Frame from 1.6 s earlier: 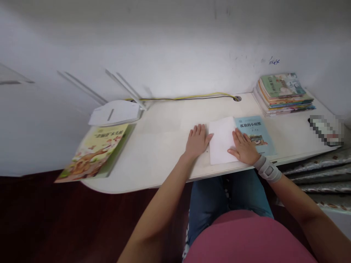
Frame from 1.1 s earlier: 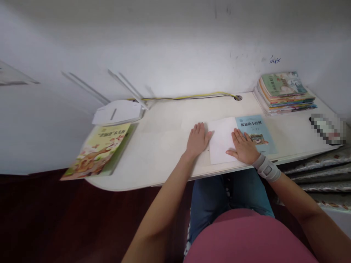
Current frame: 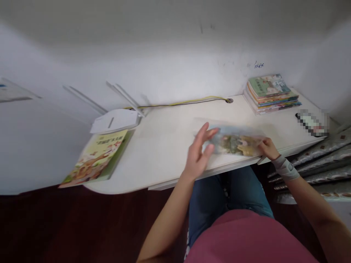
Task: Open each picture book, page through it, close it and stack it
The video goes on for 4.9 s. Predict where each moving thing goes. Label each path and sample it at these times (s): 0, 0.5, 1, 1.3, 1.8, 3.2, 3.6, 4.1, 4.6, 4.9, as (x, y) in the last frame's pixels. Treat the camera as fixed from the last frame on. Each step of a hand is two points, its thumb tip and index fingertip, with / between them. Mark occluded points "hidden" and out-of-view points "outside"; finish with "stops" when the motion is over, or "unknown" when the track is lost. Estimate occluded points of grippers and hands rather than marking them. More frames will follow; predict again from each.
blue picture book in a clear jacket: (235, 143) (230, 141) (229, 140) (230, 141) (224, 138) (222, 137) (221, 136) (220, 135) (221, 137) (223, 139)
left hand: (212, 145)/(211, 126) (237, 139)/(232, 127) (211, 122)/(209, 125) (210, 122)/(210, 123) (203, 124)/(200, 119) (201, 129)/(196, 121) (202, 125)/(195, 114) (203, 126)/(202, 123) (203, 126)/(202, 126) (203, 128)/(203, 127)
right hand: (255, 139)/(247, 141) (250, 134)/(249, 128) (246, 123)/(249, 125) (248, 125)/(246, 120) (238, 120)/(234, 116) (234, 127)/(232, 123) (235, 124)/(233, 121) (239, 120)/(237, 116) (238, 120)/(237, 121) (238, 123)/(236, 124)

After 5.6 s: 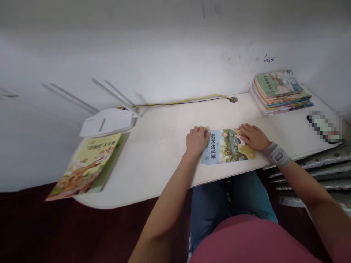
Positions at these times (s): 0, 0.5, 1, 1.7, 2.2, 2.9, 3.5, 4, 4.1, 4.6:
blue picture book in a clear jacket: (228, 146) (230, 147) (229, 145) (279, 76) (277, 79) (280, 83) stops
clear plastic book cover: (151, 129) hidden hidden hidden hidden (152, 129) (150, 131) (179, 134) (191, 132) (229, 150)
left hand: (208, 134)/(206, 132) (209, 128)/(206, 129) (209, 151)/(204, 146) (262, 83)/(261, 80) (262, 85)/(253, 79) (161, 133)/(161, 129) (162, 130)/(161, 131) (177, 131)/(181, 134) (193, 133)/(195, 128) (197, 161)/(194, 150)
right hand: (241, 137)/(239, 129) (242, 137)/(241, 128) (246, 133)/(243, 124) (252, 126)/(250, 120) (253, 126)/(251, 120) (256, 127)/(254, 122) (256, 127)/(254, 121) (245, 136)/(245, 124) (230, 150)/(235, 130) (245, 155)/(239, 147)

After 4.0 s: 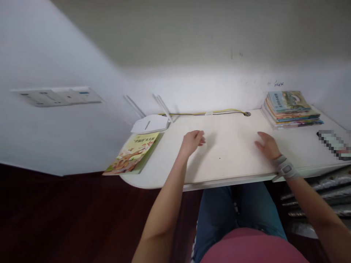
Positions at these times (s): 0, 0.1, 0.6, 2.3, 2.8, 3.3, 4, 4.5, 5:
yellow picture book: (133, 153) (133, 153) (133, 153) (124, 157) (121, 133) (227, 146) (220, 150) (220, 148) (229, 148)
clear plastic book cover: (206, 131) (218, 127) (242, 147) (244, 142) (244, 142) (244, 142) (244, 142) (244, 142) hidden
left hand: (202, 133)/(203, 136) (215, 133)/(216, 131) (214, 158)/(212, 150) (143, 153)/(128, 155) (141, 148)/(112, 139) (219, 145)/(218, 139) (206, 151)/(204, 146) (204, 146)/(206, 141) (259, 156)/(255, 145)
right hand: (255, 143)/(256, 133) (242, 153)/(247, 136) (255, 159)/(250, 152) (259, 157)/(257, 150) (258, 157)/(257, 150) (258, 156)/(256, 150) (230, 171)/(229, 157) (231, 170)/(229, 158) (256, 162)/(258, 161)

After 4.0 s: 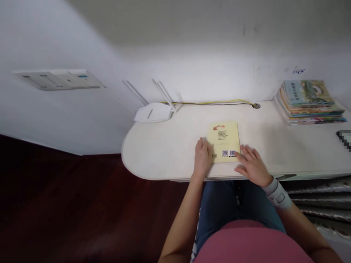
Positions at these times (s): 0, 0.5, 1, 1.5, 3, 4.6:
yellow picture book: (224, 142) (224, 140) (239, 141) (238, 141) (242, 145) (245, 142)
left hand: (210, 145)/(208, 140) (208, 141)/(211, 135) (268, 155)/(264, 142) (260, 157)/(258, 145) (267, 162)/(263, 150) unknown
right hand: (234, 168)/(234, 153) (236, 167)/(234, 154) (263, 161)/(265, 159) (267, 162)/(266, 151) (269, 151)/(271, 139) (269, 151)/(271, 139)

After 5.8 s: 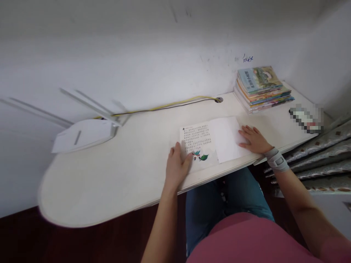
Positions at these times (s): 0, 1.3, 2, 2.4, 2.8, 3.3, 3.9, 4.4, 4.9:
yellow picture book: (212, 143) (214, 143) (216, 143) (217, 143) (218, 143) (218, 144) (234, 140) (233, 140) (231, 137)
clear plastic book cover: hidden (213, 144) (209, 145) (206, 146) (206, 146) (203, 146) (203, 143) (197, 152) (197, 151)
left hand: (190, 154)/(180, 144) (192, 156)/(188, 148) (192, 156)/(187, 146) (191, 156)/(187, 145) (182, 155)/(170, 150) (178, 154)/(175, 153) (186, 140)/(184, 142) (216, 154)/(215, 146) (225, 153)/(218, 143)
right hand: (240, 144)/(239, 131) (229, 155)/(227, 149) (231, 154)/(229, 148) (231, 154)/(229, 149) (232, 153)/(230, 149) (215, 168)/(215, 157) (248, 134)/(239, 128) (250, 137)/(251, 126) (252, 136)/(243, 124)

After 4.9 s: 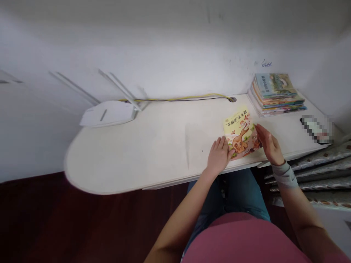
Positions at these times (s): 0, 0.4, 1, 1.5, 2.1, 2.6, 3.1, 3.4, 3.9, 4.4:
yellow picture book: (242, 135) (235, 138) (233, 138) (233, 139) (232, 139) (235, 141) (234, 141) (231, 143) (229, 142) (228, 142)
clear plastic book cover: (207, 144) (206, 143) (201, 142) (200, 141) (199, 142) (199, 142) (199, 142) (198, 143) (195, 145) (195, 146)
left hand: (233, 150)/(227, 140) (221, 149)/(219, 139) (212, 147)/(201, 134) stops
right hand: (264, 135)/(255, 124) (219, 140)/(215, 131) (213, 144)/(209, 134) (215, 133)/(209, 122) (217, 126)/(216, 121) (218, 129)/(218, 125) (216, 129)/(216, 125) (216, 124)/(216, 117) (217, 149)/(220, 130) (219, 150)/(219, 133)

